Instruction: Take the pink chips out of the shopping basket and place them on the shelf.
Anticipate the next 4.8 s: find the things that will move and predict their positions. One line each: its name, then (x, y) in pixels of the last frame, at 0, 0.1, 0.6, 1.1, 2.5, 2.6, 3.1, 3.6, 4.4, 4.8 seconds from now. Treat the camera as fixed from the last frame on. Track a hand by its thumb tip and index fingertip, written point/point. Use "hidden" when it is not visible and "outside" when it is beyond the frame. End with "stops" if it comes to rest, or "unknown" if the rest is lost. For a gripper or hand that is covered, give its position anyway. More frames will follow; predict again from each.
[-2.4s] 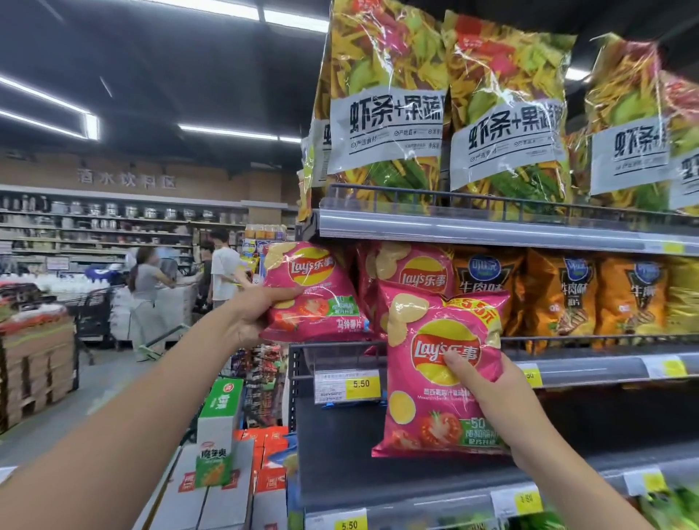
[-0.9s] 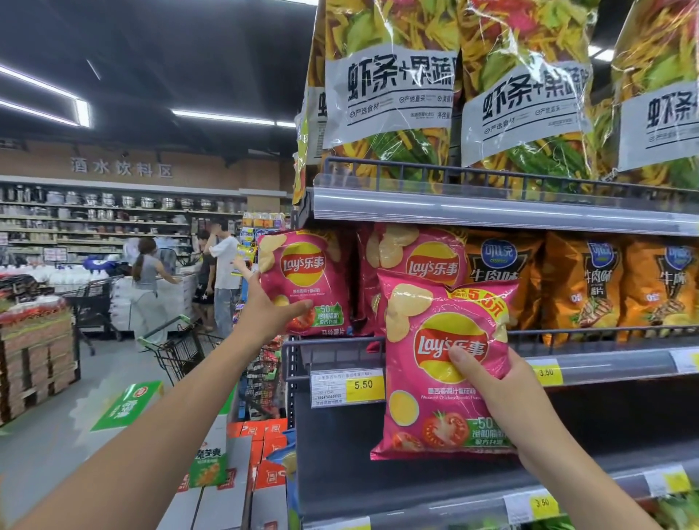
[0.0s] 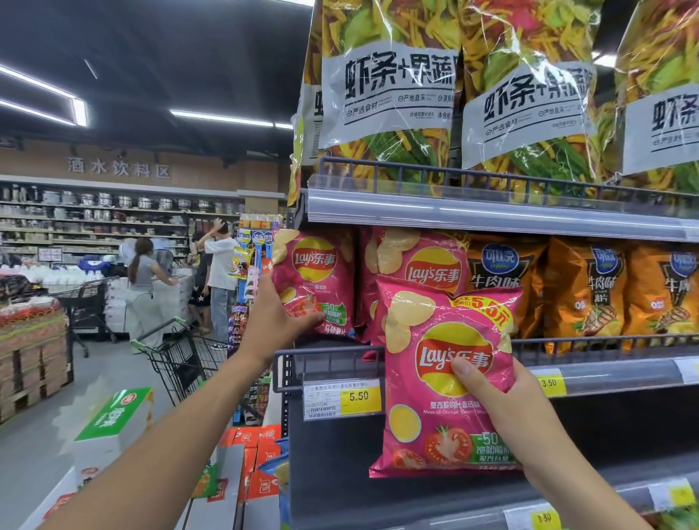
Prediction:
pink Lay's chip bag: (448, 377) (448, 377) (452, 382) (458, 368) (343, 267) (337, 275) (321, 293) (320, 287) (311, 289) (321, 287)
left hand: (327, 316)/(290, 277) (329, 314)/(289, 279) (315, 312)/(273, 290) (326, 316)/(299, 286) (316, 318)/(297, 277) (317, 317)/(294, 282) (297, 286)/(298, 284) (306, 285)/(276, 242) (307, 331)/(289, 245) (322, 324)/(302, 239)
right hand: (454, 360)/(459, 348) (455, 360)/(460, 348) (459, 363)/(463, 351) (479, 346)/(477, 332) (363, 306)/(379, 265) (359, 309)/(377, 270) (349, 313)/(403, 235) (346, 303)/(363, 248) (396, 315)/(439, 260) (394, 312)/(436, 262)

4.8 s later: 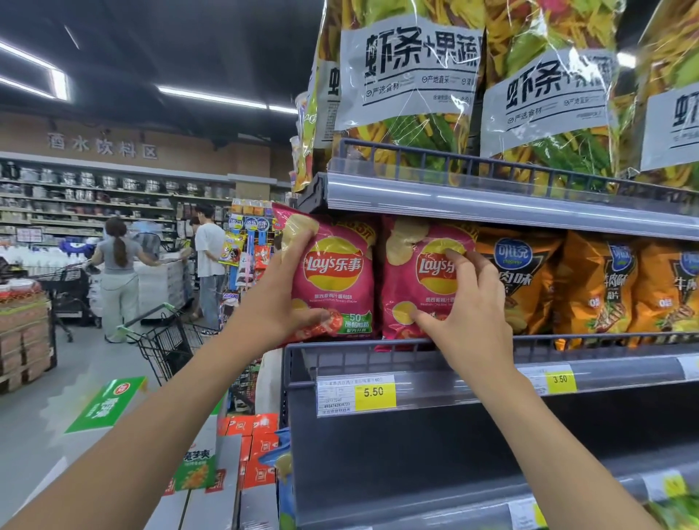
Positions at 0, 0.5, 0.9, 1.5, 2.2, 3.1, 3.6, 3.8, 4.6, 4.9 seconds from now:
left hand: (331, 316)/(313, 227) (332, 316)/(307, 224) (305, 289)/(289, 227) outside outside outside outside outside outside outside
right hand: (408, 305)/(452, 254) (418, 305)/(453, 260) (463, 324)/(487, 282) outside unknown

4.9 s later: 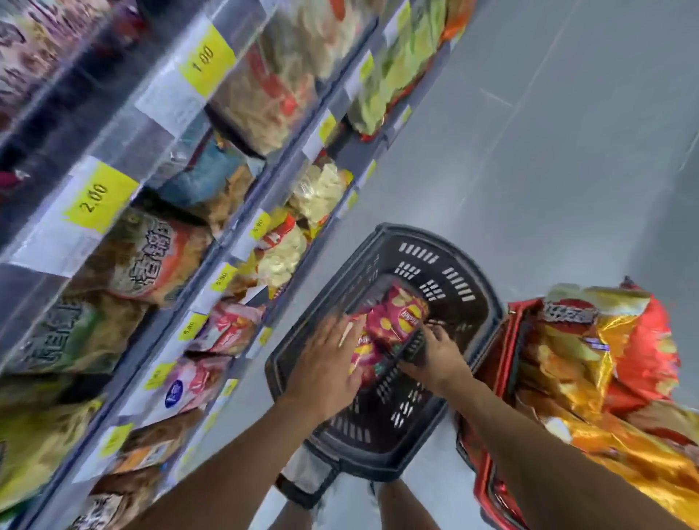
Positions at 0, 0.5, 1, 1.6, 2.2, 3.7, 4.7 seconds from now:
pink Lay's chip bag: (396, 315) (400, 315) (397, 318) (391, 340) (389, 352) (358, 363) (273, 346)
left hand: (363, 359)/(360, 310) (359, 351)/(354, 316) (364, 326)/(352, 314) (407, 317)/(381, 318) (401, 327)/(386, 323) (367, 342)/(342, 338) (277, 335)/(251, 329)
right hand: (394, 363)/(419, 324) (388, 321)/(408, 331) (400, 327)/(416, 322) (401, 349)/(419, 326) (409, 321)/(412, 323) (376, 332)/(377, 332) (363, 352)/(372, 342)

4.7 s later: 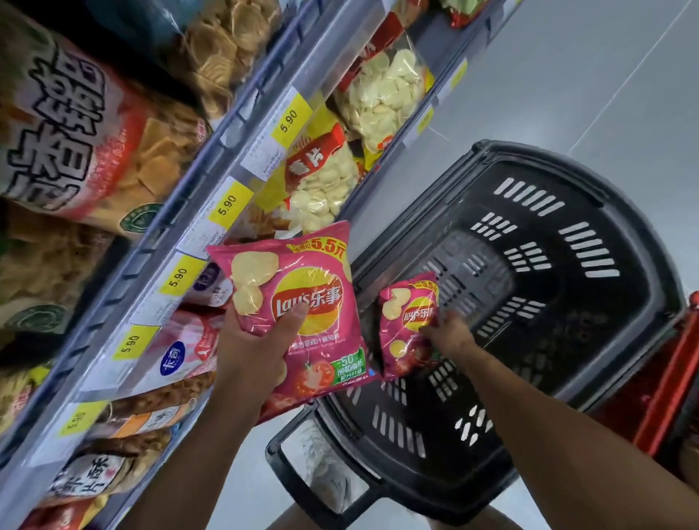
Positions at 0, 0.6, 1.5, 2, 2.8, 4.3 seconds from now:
pink Lay's chip bag: (410, 326) (424, 329) hidden hidden hidden hidden
right hand: (420, 333)/(433, 319) (436, 336)/(440, 330) unknown

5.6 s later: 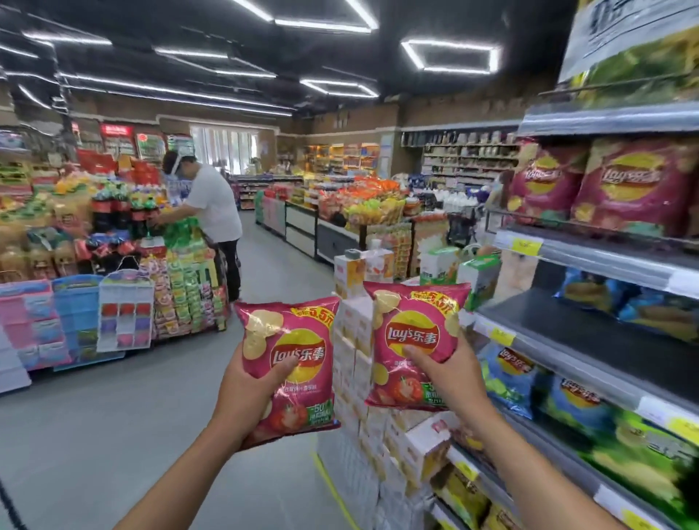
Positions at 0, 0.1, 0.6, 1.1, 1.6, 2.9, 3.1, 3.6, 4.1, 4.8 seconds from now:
pink Lay's chip bag: (289, 369) (313, 338) (428, 257) (466, 221) (470, 213) (474, 210) (475, 208) (468, 200) (471, 200) (475, 180)
pink Lay's chip bag: (414, 344) (433, 329) (548, 259) (620, 166) (614, 168) (607, 188) (612, 186) (600, 185) (608, 188) (575, 176)
left hand: (297, 356)/(281, 340) (321, 333)/(307, 314) (438, 253)/(419, 239) (472, 218)/(461, 208) (479, 203)/(470, 203) (479, 204)/(476, 200) (479, 203)/(474, 198) (474, 192)/(470, 192) (476, 196)/(471, 190) (482, 172)/(478, 168)
right hand: (404, 345)/(426, 326) (422, 327)/(445, 312) (534, 259)/(562, 245) (594, 170)/(644, 150) (592, 179)/(627, 161) (607, 183)/(648, 150) (589, 183)/(644, 152) (597, 171)/(621, 132) (599, 153)/(636, 138) (569, 158)/(582, 147)

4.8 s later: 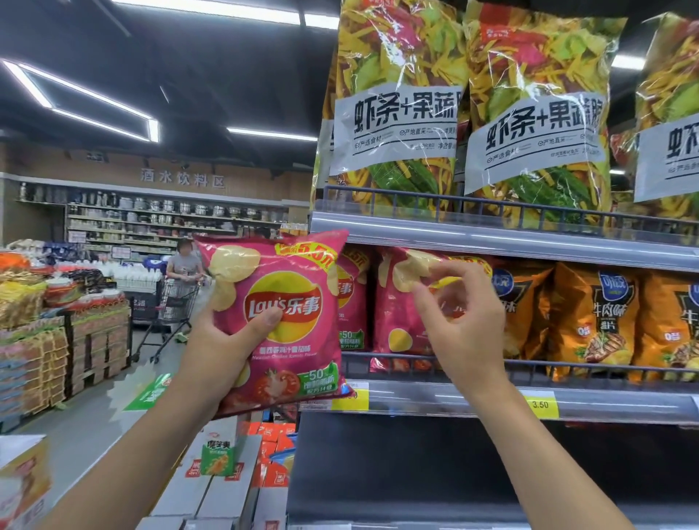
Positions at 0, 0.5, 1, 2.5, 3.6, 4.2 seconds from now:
pink Lay's chip bag: (278, 321) (318, 266) (319, 286) (331, 300) stops
left hand: (292, 306)/(261, 289) (315, 279)/(298, 245) (314, 303)/(291, 267) (311, 294)/(295, 271) (313, 334)/(278, 277) outside/(542, 478)
right hand: (413, 284)/(427, 270) (345, 288)/(361, 258) (349, 307)/(363, 286) (428, 302)/(458, 272) (451, 354)/(506, 308) outside

